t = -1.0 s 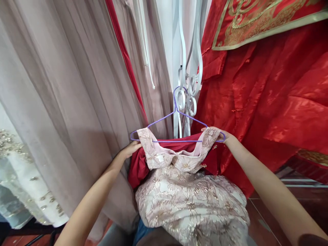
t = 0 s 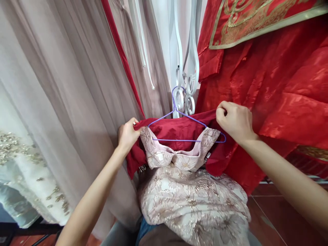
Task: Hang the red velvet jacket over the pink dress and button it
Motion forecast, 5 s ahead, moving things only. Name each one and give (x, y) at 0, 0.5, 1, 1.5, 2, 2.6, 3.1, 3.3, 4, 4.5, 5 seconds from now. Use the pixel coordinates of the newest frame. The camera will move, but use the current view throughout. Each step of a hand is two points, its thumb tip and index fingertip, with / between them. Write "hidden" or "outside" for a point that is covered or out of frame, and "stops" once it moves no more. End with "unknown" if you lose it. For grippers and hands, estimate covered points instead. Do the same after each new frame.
red velvet jacket: (177, 133) (176, 133) (178, 134) (180, 135) (178, 142) stops
left hand: (144, 128)/(140, 128) (155, 148)/(153, 149) (148, 147)/(147, 153) (160, 144)/(156, 151) (172, 156)/(169, 158) (176, 150)/(167, 137) (174, 149)/(171, 147) (171, 149)/(169, 149) (175, 150)/(176, 147) (178, 148)/(176, 150) (177, 149)/(178, 150)
right hand: (220, 112)/(217, 115) (205, 135)/(206, 129) (238, 132)/(235, 131) (220, 143)/(211, 140) (185, 165)/(181, 157) (179, 146)/(179, 140) (180, 147)/(179, 146) (181, 147)/(180, 147) (180, 146)/(177, 145) (181, 144)/(176, 144) (180, 145)/(176, 142)

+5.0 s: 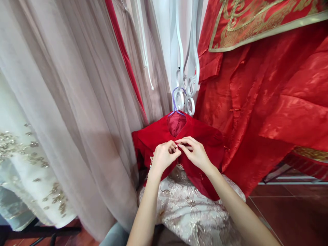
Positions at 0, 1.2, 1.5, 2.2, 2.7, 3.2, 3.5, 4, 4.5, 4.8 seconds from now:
left hand: (177, 151)/(177, 151) (175, 147)/(175, 150) (177, 151)/(179, 159) (171, 166)/(172, 168) (158, 159)/(153, 158) (157, 158)/(156, 158) (161, 161)/(157, 159) (160, 161)/(159, 158) (158, 162)/(154, 159) (164, 173)/(162, 173)
right hand: (180, 146)/(175, 143) (181, 153)/(183, 144) (190, 162)/(189, 160) (180, 177)/(182, 173) (170, 173)/(166, 169) (163, 161)/(159, 158) (163, 161)/(159, 158) (162, 160)/(160, 157) (160, 162)/(159, 155) (174, 178)/(174, 173)

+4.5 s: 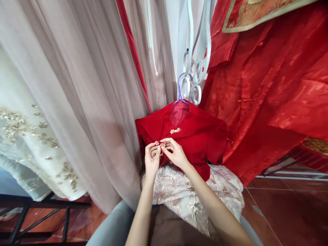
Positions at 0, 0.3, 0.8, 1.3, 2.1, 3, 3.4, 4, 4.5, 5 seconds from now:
left hand: (160, 149)/(156, 146) (165, 160)/(163, 159) (165, 162)/(158, 157) (163, 163)/(162, 162) (164, 163)/(162, 160) (152, 157)/(149, 156) (151, 157)/(152, 158) (164, 165)/(164, 163) (166, 165)/(164, 165) (159, 148)/(158, 146)
right hand: (162, 149)/(161, 143) (175, 165)/(175, 160) (173, 171)/(175, 167) (170, 168)/(165, 164) (166, 160)/(163, 150) (180, 161)/(176, 157) (192, 156)/(189, 157) (169, 170)/(167, 162) (166, 165)/(167, 164) (170, 174)/(171, 171)

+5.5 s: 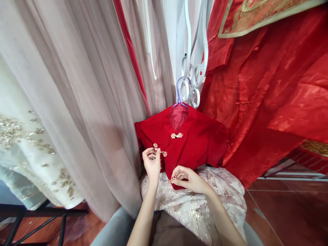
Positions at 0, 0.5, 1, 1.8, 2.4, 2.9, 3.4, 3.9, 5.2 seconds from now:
red velvet jacket: (180, 142) (181, 141) (182, 141) (182, 124) (176, 132) (181, 139) stops
pink brocade dress: (192, 202) (192, 202) (192, 202) (192, 202) (190, 181) (189, 179) (190, 181) (190, 186) (191, 184)
purple wire hanger: (180, 103) (180, 103) (180, 103) (180, 103) (180, 103) (180, 103) (180, 103) (180, 103) (181, 112)
left hand: (160, 149)/(156, 148) (179, 138)/(178, 136) (180, 137)/(182, 139) (146, 137)/(140, 122) (146, 128)/(144, 127) (141, 124)/(143, 120) (131, 127)/(133, 128) (153, 138)/(153, 140) (157, 122)/(156, 124)
right hand: (171, 182)/(172, 178) (176, 184)/(177, 181) (180, 183)/(180, 178) (197, 135)/(207, 131) (214, 120)/(212, 123) (212, 120)/(210, 121) (225, 126)/(226, 125) (238, 140)/(236, 140) (239, 130)/(240, 131)

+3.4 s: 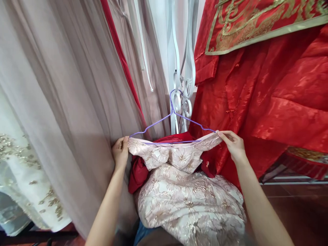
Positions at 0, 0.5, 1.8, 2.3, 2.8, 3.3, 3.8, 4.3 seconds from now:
left hand: (127, 137)/(129, 138) (149, 148)/(149, 150) (152, 131)/(151, 134) (153, 132)/(152, 135) (151, 131)/(150, 133) (151, 131)/(150, 133) (154, 133)/(153, 135) (123, 140)/(125, 142)
right hand: (218, 134)/(218, 133) (230, 148)/(230, 147) (231, 137)/(232, 139) (219, 128)/(221, 129) (233, 136)/(235, 137) (234, 137)/(236, 138) (204, 130)/(203, 129) (204, 128)/(202, 129)

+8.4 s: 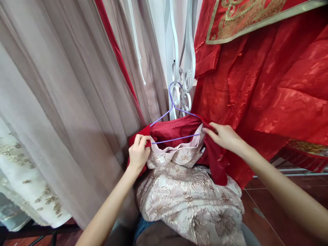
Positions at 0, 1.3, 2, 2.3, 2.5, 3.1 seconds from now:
red velvet jacket: (175, 133) (173, 141) stops
left hand: (143, 144)/(150, 139) (172, 146)/(169, 144) (175, 146)/(174, 145) (173, 147)/(175, 147) (173, 145)/(175, 146) (173, 144)/(176, 144)
right hand: (204, 130)/(207, 132) (179, 147)/(177, 143) (179, 144)/(174, 141) (179, 144)/(174, 141) (179, 143)/(174, 140) (178, 143)/(175, 138)

